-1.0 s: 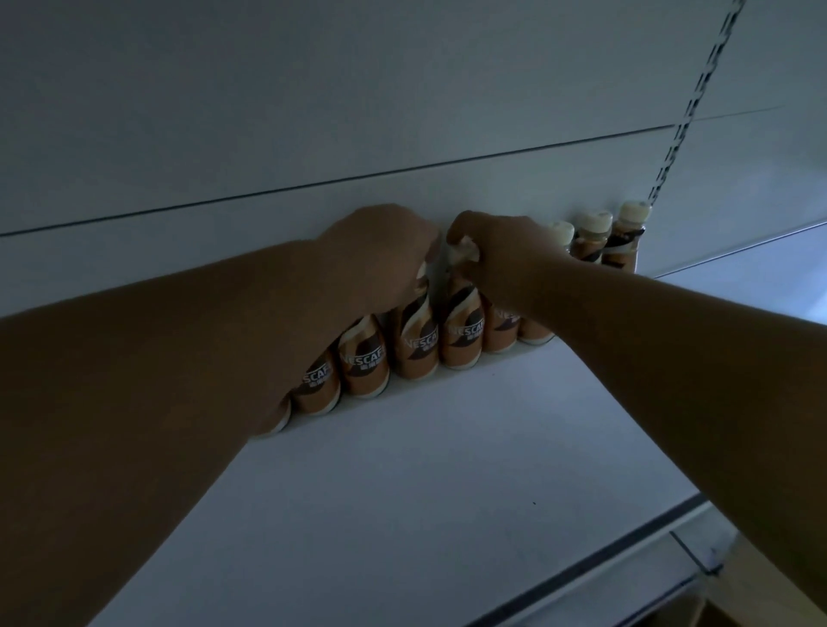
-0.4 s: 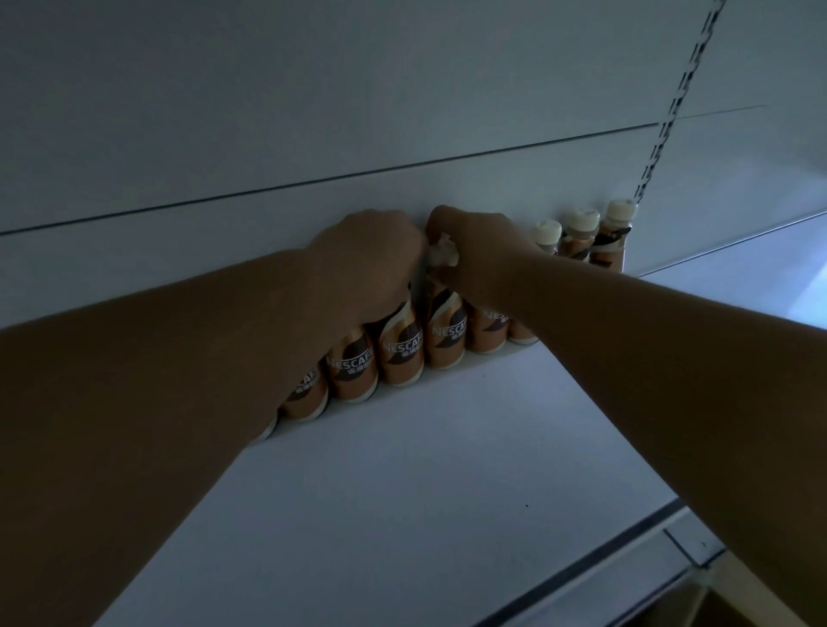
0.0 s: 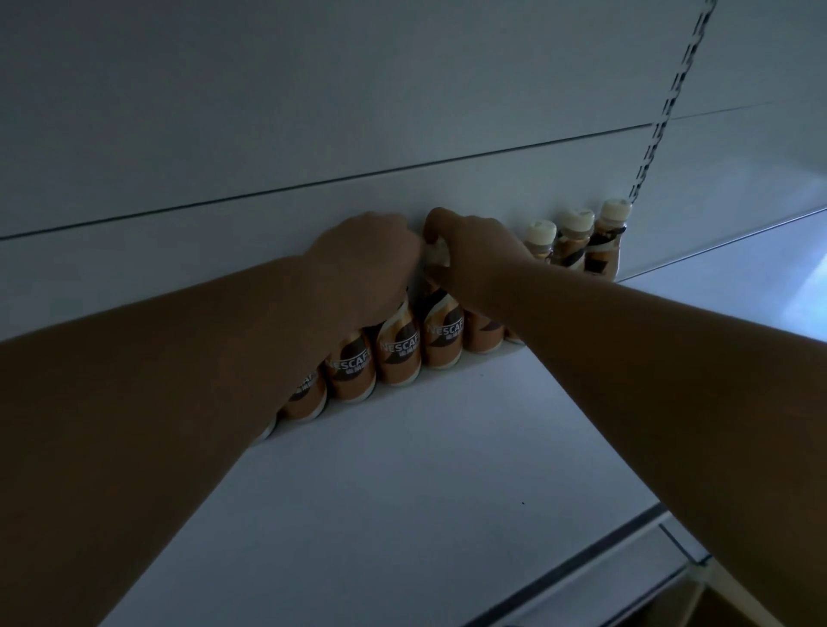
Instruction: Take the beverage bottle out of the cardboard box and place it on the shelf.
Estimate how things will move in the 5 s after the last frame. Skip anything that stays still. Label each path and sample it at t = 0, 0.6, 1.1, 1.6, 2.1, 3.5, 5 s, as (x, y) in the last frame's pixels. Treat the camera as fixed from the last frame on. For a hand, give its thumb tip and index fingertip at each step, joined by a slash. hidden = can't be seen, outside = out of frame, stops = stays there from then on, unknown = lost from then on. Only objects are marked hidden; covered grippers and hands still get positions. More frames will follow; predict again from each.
Nescafe coffee bottle: (398, 337) (407, 351) (407, 351) (407, 351) (407, 351) (407, 351) hidden
Nescafe coffee bottle: (485, 328) (485, 328) (510, 299) (509, 300) (510, 302) (531, 311) (531, 311)
Nescafe coffee bottle: (529, 287) (535, 294) (535, 293) (529, 292) (530, 292) (544, 292) (551, 298)
Nescafe coffee bottle: (569, 255) (569, 255) (569, 255) (569, 255) (569, 255) (582, 276) (574, 284)
Nescafe coffee bottle: (603, 251) (603, 251) (603, 251) (603, 251) (603, 251) (603, 251) (611, 271)
left hand: (403, 272)/(408, 252) (483, 255)/(477, 221) (509, 242)/(503, 223) (504, 246)/(500, 225) (507, 247)/(499, 234) (584, 222)/(570, 195) (597, 221)/(584, 202)
right hand: (431, 262)/(428, 233) (537, 239)/(530, 214) (531, 238)/(522, 220) (525, 237)/(520, 222) (524, 230)/(529, 214) (577, 220)/(572, 192) (598, 215)/(593, 193)

